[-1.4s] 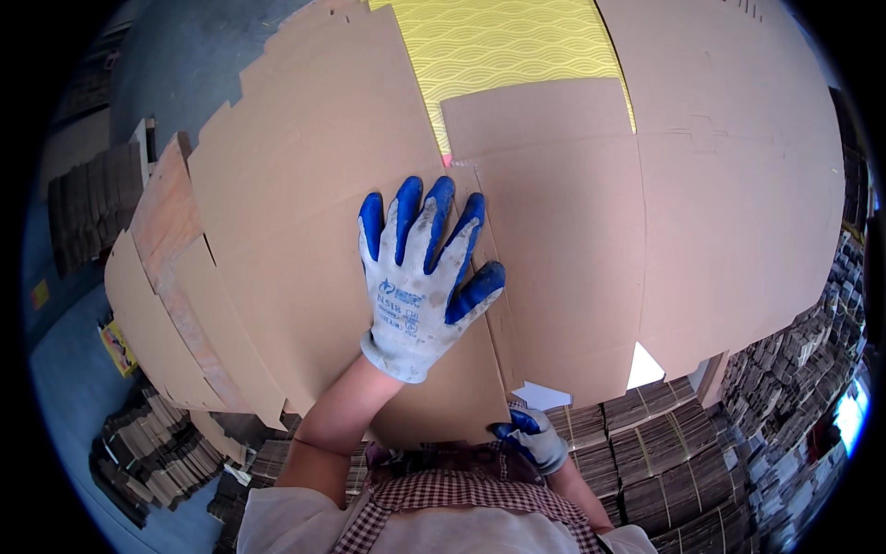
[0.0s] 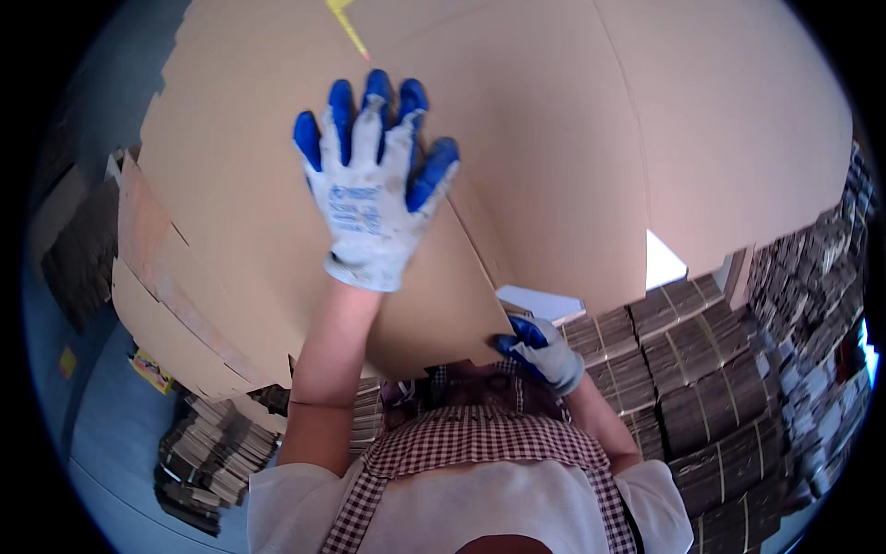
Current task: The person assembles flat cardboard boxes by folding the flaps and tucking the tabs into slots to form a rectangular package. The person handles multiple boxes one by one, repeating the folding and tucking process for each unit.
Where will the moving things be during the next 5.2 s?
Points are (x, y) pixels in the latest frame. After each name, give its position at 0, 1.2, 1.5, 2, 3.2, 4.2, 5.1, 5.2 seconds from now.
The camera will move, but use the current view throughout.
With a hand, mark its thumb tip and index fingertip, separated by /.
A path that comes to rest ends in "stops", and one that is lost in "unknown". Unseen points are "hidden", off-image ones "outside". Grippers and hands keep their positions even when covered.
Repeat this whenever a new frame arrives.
yellow printed flat cardboard box: (471, 180) (468, 207) (471, 209) (471, 199) (500, 158) (465, 151) (407, 154) (406, 163)
left hand: (438, 153)/(416, 98) (426, 144)/(405, 82) (430, 144)/(409, 83) (458, 202)/(439, 149) (310, 334)/(323, 319) (375, 370)/(362, 357) (407, 333)/(399, 323) (411, 336)/(405, 327)
right hand: (505, 346)/(488, 316) (487, 333)/(468, 332) (495, 327)/(473, 318) (495, 314)/(476, 311) (756, 225)/(758, 204) (617, 294)/(603, 266) (583, 35)/outside (539, 73)/(536, 14)

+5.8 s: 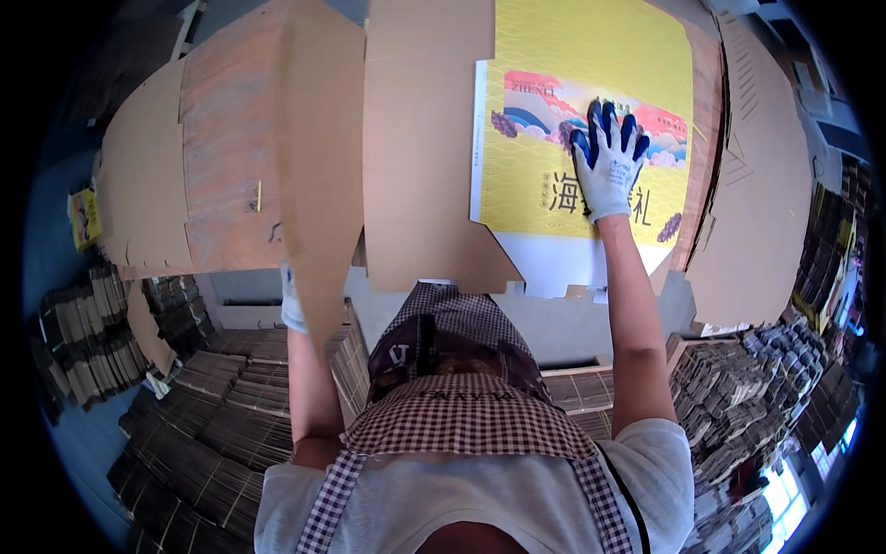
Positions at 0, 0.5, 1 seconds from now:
yellow printed flat cardboard box: (478, 152) (516, 174) (514, 170)
left hand: (325, 264)/(315, 236) (444, 213)/(442, 176) (441, 213)/(441, 175)

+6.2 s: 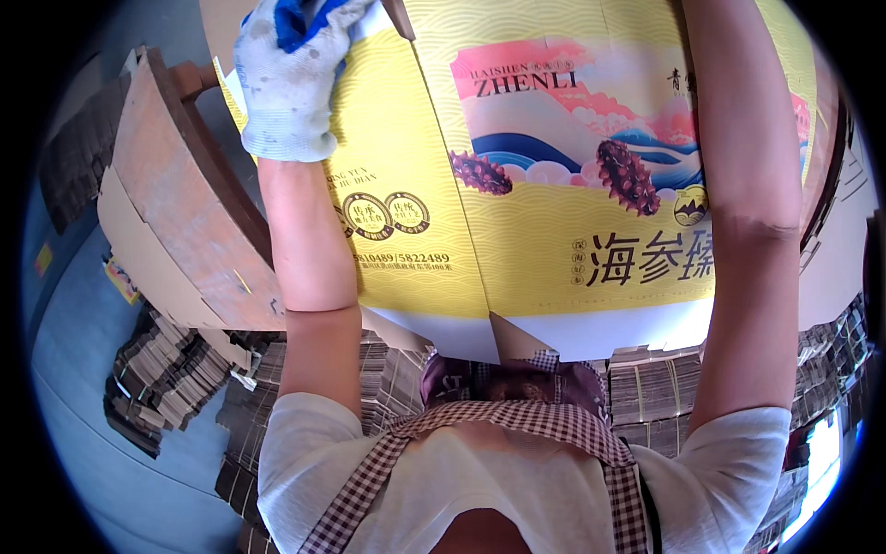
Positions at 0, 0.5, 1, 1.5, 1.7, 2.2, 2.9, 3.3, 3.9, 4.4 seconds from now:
yellow printed flat cardboard box: (512, 173) (525, 185) (524, 187) (508, 153) (512, 138) (511, 130) (501, 131) (474, 173) (501, 202) (541, 184)
left hand: (351, 0)/outside outside outside outside (396, 1)/outside (380, 2)/outside (395, 1)/outside outside outside (347, 178)/(287, 159)

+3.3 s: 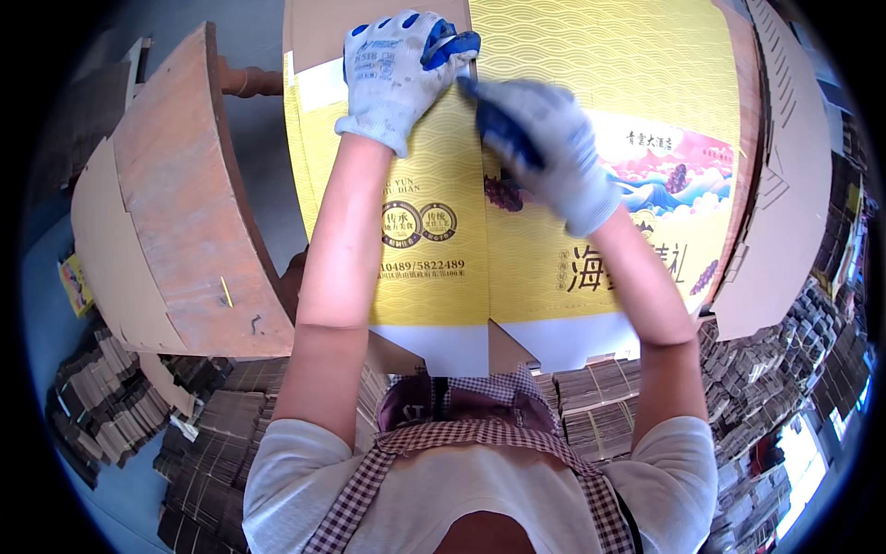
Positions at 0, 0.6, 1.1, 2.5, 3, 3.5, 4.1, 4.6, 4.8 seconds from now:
yellow printed flat cardboard box: (512, 187) (522, 204) (534, 199) (567, 170) (418, 167) stops
cardboard box half with yellow lid: (789, 187) (789, 187) (789, 187) (784, 198) (716, 148) (734, 176) (694, 172) (675, 162) (704, 163)
cardboard box half with notched flaps: (113, 256) (113, 256) (113, 256) (113, 256) (116, 273) (133, 250) (134, 254) (129, 260) (138, 258)
left hand: (457, 51)/(440, 36) (467, 46)/(445, 19) (364, 200)/(304, 174) (366, 186)/(302, 167) (204, 280)/(178, 288) (228, 310)/(209, 317) (226, 330)/(239, 345) (258, 276)/(216, 278) (285, 297)/(243, 291)
right hand: (492, 123)/(479, 74) (491, 341)/(477, 310) (659, 280)/(694, 275) (710, 346)/(709, 334) (767, 284)/(770, 272) (734, 261)/(755, 261) (721, 301)/(708, 305) (740, 313)/(734, 297) (756, 309)/(755, 298)

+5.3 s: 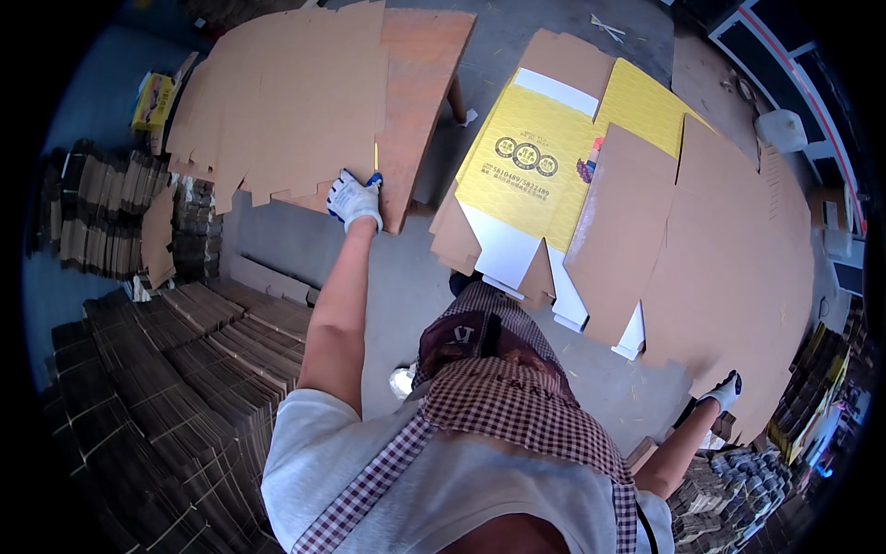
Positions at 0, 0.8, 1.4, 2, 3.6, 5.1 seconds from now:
cardboard box half with yellow lid: (699, 256) (672, 254) stops
cardboard box half with notched flaps: (288, 104) (499, 166) (598, 117) (567, 109) (578, 121) (582, 219)
left hand: (380, 180)/(340, 173) (470, 313)/(483, 288) (578, 185)/(595, 153) (584, 194)/(598, 159) (576, 200)/(593, 172) (577, 181)/(592, 160)
right hand: (732, 373)/(731, 370) (502, 290)/(499, 269) (510, 323)/(506, 304) (502, 345)/(492, 331) (502, 331)/(502, 313) (508, 310)/(502, 301)

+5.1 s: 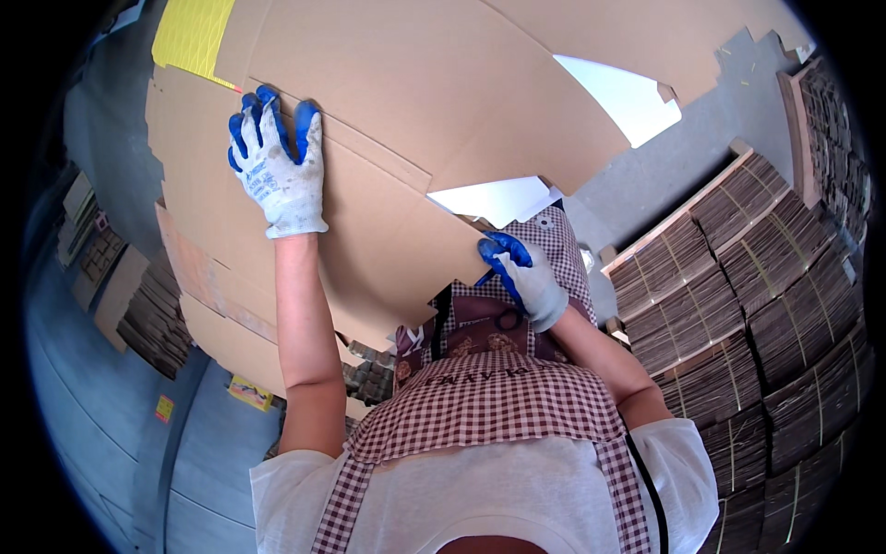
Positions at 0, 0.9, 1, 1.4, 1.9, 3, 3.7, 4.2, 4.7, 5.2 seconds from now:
cardboard box half with yellow lid: (512, 55) (512, 55) (512, 55) outside hidden outside outside outside (443, 20) (454, 22)
cardboard box half with notched flaps: (312, 222) (283, 212) (270, 209) (327, 158) (292, 227) (319, 158) (314, 183) (284, 234) (287, 216) (287, 198)
left hand: (308, 110)/(270, 91) (455, 216)/(427, 166) (395, 234)/(346, 212) (366, 313)/(386, 295) (348, 350)/(341, 331) (347, 326)/(359, 314) (340, 300)/(338, 308) (296, 375)/(296, 361) (370, 216)/(317, 200) (375, 201)/(330, 182)
right hand: (487, 251)/(477, 241) (511, 244)/(503, 229) (580, 191)/(574, 176) (733, 17)/(717, 14) unknown

